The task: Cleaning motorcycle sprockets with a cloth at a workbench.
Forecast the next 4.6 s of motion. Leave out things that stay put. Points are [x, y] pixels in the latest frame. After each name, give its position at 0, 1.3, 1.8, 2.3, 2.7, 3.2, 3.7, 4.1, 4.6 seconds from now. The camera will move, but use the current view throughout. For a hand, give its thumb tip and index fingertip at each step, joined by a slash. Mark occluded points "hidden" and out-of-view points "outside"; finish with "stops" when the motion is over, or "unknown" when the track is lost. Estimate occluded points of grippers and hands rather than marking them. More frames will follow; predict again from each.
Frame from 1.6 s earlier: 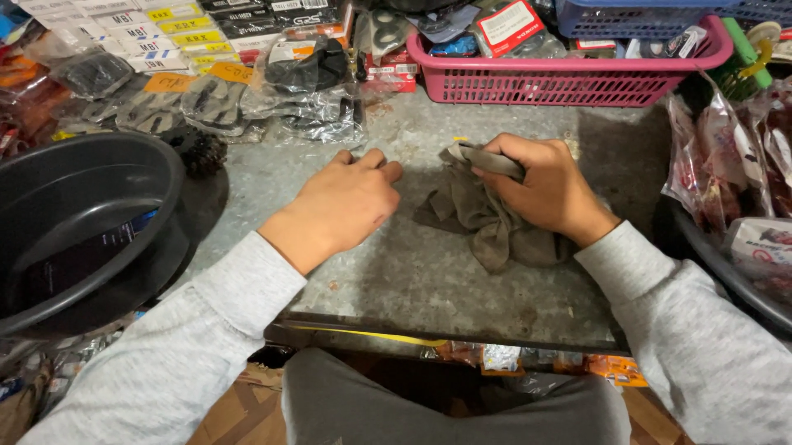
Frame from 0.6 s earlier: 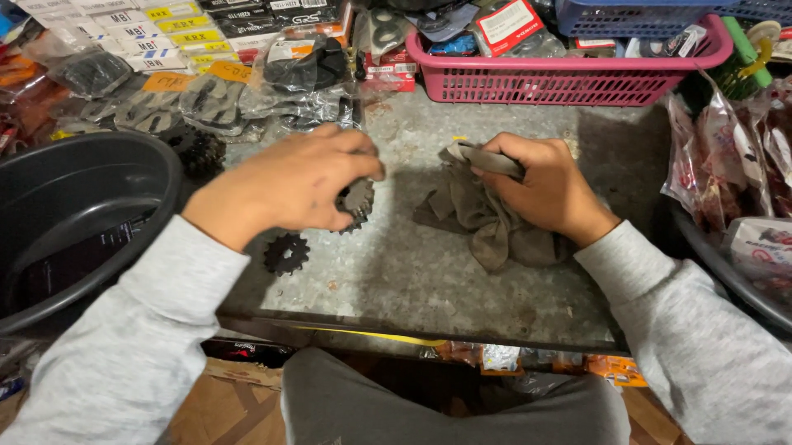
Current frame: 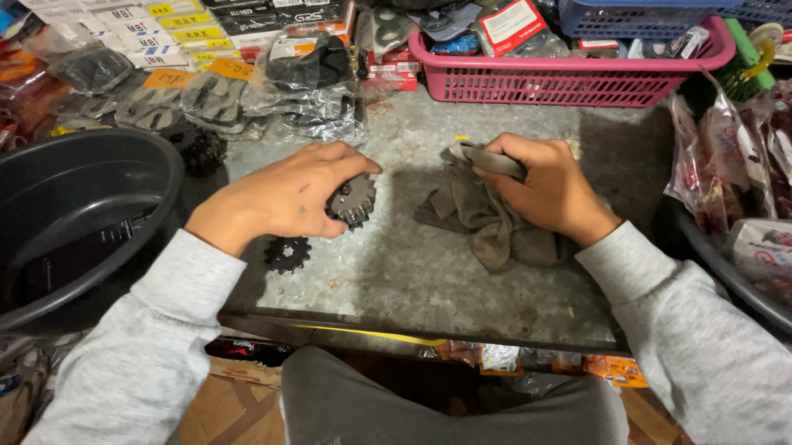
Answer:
left hand: [347, 229]/[372, 171] [342, 226]/[376, 173] [341, 224]/[376, 175] [343, 227]/[374, 187] [434, 252]/[445, 204] [413, 268]/[421, 240] [418, 267]/[428, 239] [420, 266]/[423, 229] [208, 101]/[172, 82]
right hand: [481, 176]/[485, 168] [480, 177]/[482, 171] [478, 176]/[483, 170] [479, 177]/[482, 169] [486, 172]/[486, 163] [475, 185]/[473, 168] [472, 189]/[470, 175] [478, 188]/[468, 171] [478, 190]/[463, 168]

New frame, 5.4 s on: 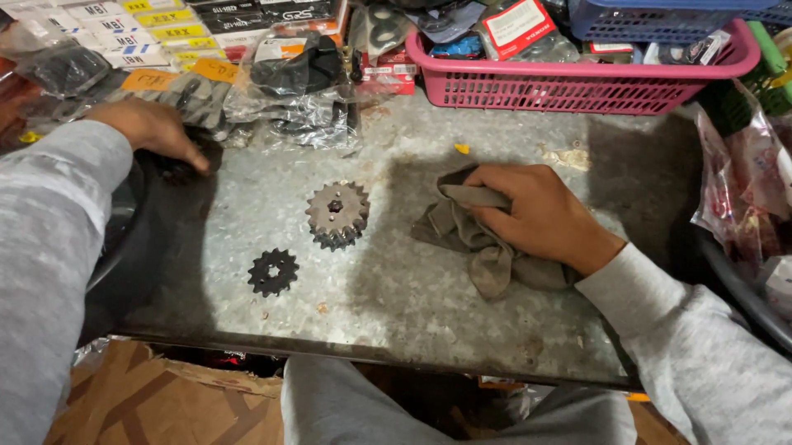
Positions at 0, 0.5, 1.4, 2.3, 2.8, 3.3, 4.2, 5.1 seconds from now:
grey-brown cloth: [480, 235] [480, 238] [482, 239] [485, 243] [539, 193] [530, 162] [500, 132] [541, 165]
stack of dark sprockets: [183, 163] [181, 165] [230, 207] [258, 219] stops
black sprocket: hidden hidden hidden [237, 159] [480, 154] [508, 126] [478, 122] [516, 132]
left hand: [202, 173]/[174, 141] [211, 177]/[184, 144] [271, 225]/[236, 185] [231, 203]/[241, 160] [468, 125]/[487, 127] [492, 91]/[518, 93] [437, 80]/[501, 72] [486, 106]/[524, 104]
right hand: [483, 215]/[463, 189] [478, 215]/[465, 194] [471, 214]/[463, 200] [477, 213]/[471, 196] [556, 117]/[554, 122] [523, 102]/[533, 87] [500, 156]/[500, 122] [550, 127]/[564, 94]

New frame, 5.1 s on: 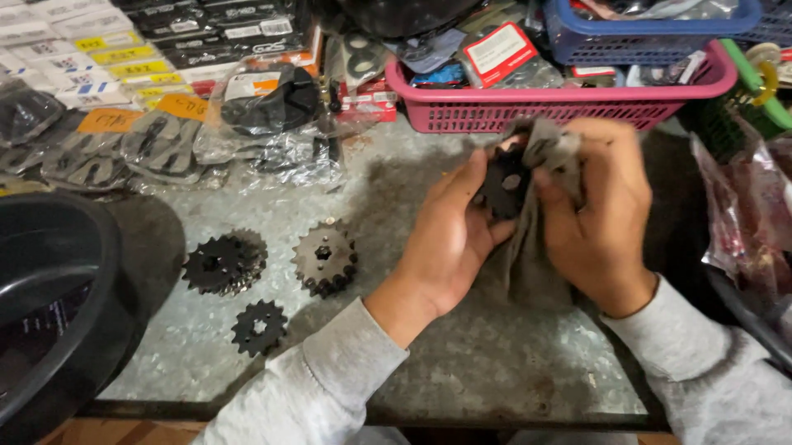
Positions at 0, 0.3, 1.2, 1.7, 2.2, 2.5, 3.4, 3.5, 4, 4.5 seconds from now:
grey-brown cloth: [535, 216] [482, 170] [468, 162] [526, 257] [521, 239] [516, 240] [519, 247] [514, 239] [512, 231] [515, 239]
black sprocket: [506, 182] [474, 192] [495, 199] [506, 202] [508, 165] hidden hidden hidden hidden hidden
left hand: [475, 156]/[513, 151] [454, 145]/[501, 141] [404, 125]/[463, 119] [503, 188]/[513, 166] [493, 165]/[515, 158] [497, 175]/[514, 155] [493, 172]/[488, 157] [491, 169]/[486, 155] [503, 189]/[511, 161] [491, 174]/[488, 137]
right hand: [542, 176]/[556, 144] [482, 215]/[481, 138] [478, 227]/[458, 169] [528, 186]/[523, 141] [537, 191]/[558, 173] [519, 205]/[519, 135] [527, 200]/[518, 141] [538, 197]/[531, 155] [538, 201]/[522, 140] [532, 186]/[533, 158]

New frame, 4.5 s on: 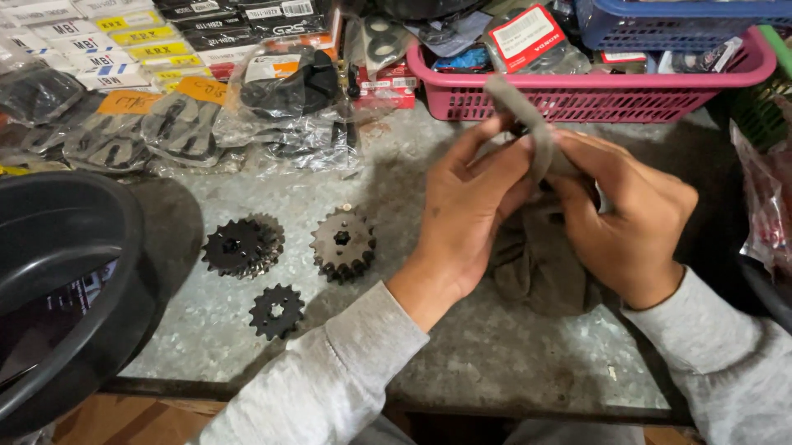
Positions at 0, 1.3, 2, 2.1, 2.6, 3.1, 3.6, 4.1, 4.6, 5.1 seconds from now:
grey-brown cloth: [540, 225] [544, 230] [549, 229] [549, 234] [550, 236] [521, 227] [519, 237] [522, 237] [515, 235] [523, 242]
black sprocket: hidden hidden [530, 162] [538, 160] [549, 168] [423, 346] [400, 344] [381, 332] stops
left hand: [520, 156]/[516, 120] [532, 167]/[534, 157] [543, 166]/[544, 143] [546, 160]/[550, 138] [550, 170]/[557, 145] [436, 343]/[436, 320] [418, 384]/[398, 319] [307, 352]/[297, 311] [263, 299]/[219, 227] [258, 275]/[247, 222]
right hand: [560, 171]/[564, 140] [583, 174]/[574, 155] [582, 159]/[564, 130] [581, 156]/[565, 143] [582, 162]/[555, 130] [568, 164]/[549, 131] [548, 168]/[542, 135] [561, 173]/[535, 144] [555, 169]/[531, 140] [545, 175]/[528, 136]

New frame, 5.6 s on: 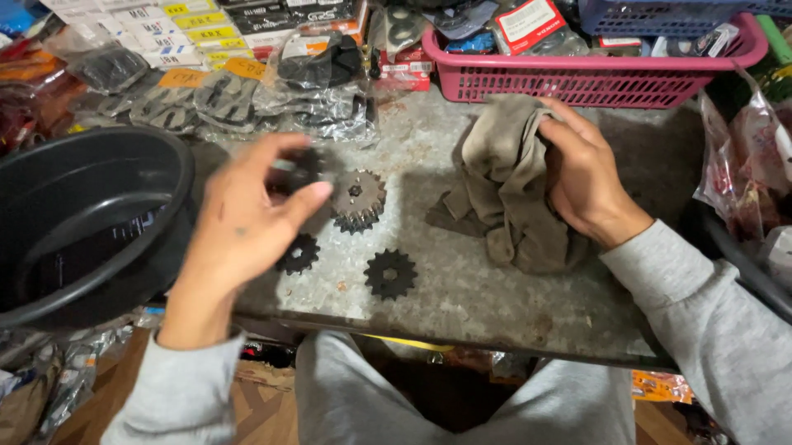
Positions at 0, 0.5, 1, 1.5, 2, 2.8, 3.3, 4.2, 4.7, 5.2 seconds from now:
grey-brown cloth: [510, 185] [540, 163] [484, 176] [472, 158] [509, 202] [519, 201] [520, 200] [502, 200] [479, 182] [478, 187]
black sprocket: [298, 169] [486, 155] [445, 134] hidden hidden [495, 161] [494, 160] hidden hidden [458, 141]
left hand: [319, 197]/[308, 142] [460, 155]/[470, 139] [390, 136]/[446, 139] [395, 132]/[462, 116] [447, 149]/[475, 151] [469, 148]/[518, 154] [474, 153]/[512, 161] [472, 159]/[516, 159] [419, 143]/[480, 131] [412, 146]/[477, 136]
right hand: [546, 125]/[525, 100] [575, 117]/[547, 84] [498, 197]/[462, 150] [487, 197]/[451, 152] [505, 178]/[498, 141] [514, 173]/[515, 144] [532, 179]/[509, 147] [512, 179]/[478, 126] [484, 190]/[464, 136] [486, 198]/[466, 168]

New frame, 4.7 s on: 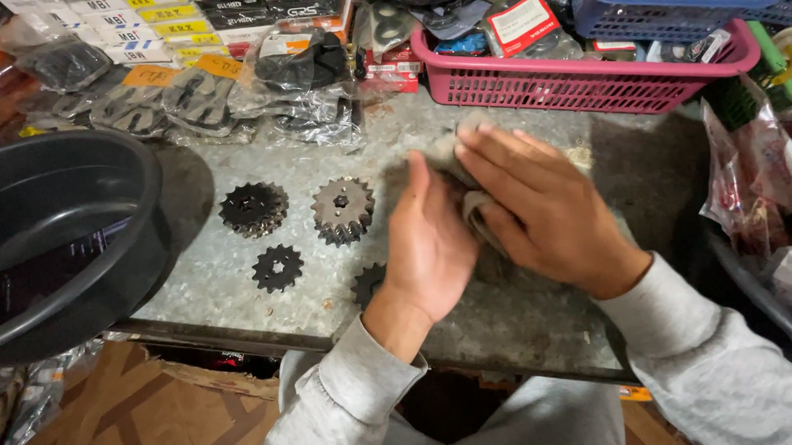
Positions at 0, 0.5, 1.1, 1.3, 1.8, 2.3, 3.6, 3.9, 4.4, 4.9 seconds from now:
grey-brown cloth: [476, 198] [474, 202] [485, 216] [489, 221] [489, 210] [509, 216] [502, 231] stops
black sprocket: hidden [450, 151] [481, 179] [491, 188] [492, 184] [493, 180] [289, 264] [286, 262] [296, 274] [386, 286]
left hand: [411, 155]/[475, 142] [403, 158]/[473, 148] [463, 174]/[498, 172] [475, 178]/[506, 187] [449, 166]/[486, 168] [457, 170]/[482, 169] [294, 295]/[298, 239] [290, 288]/[287, 237] [300, 302]/[303, 246] [389, 316]/[395, 266]
right hand: [481, 207]/[460, 149] [482, 213]/[462, 183] [485, 218]/[463, 149] [483, 221]/[470, 159] [502, 219]/[467, 146] [511, 206]/[486, 147] [521, 182]/[531, 188] [512, 192]/[534, 193] [510, 201]/[522, 193] [513, 202]/[525, 194]

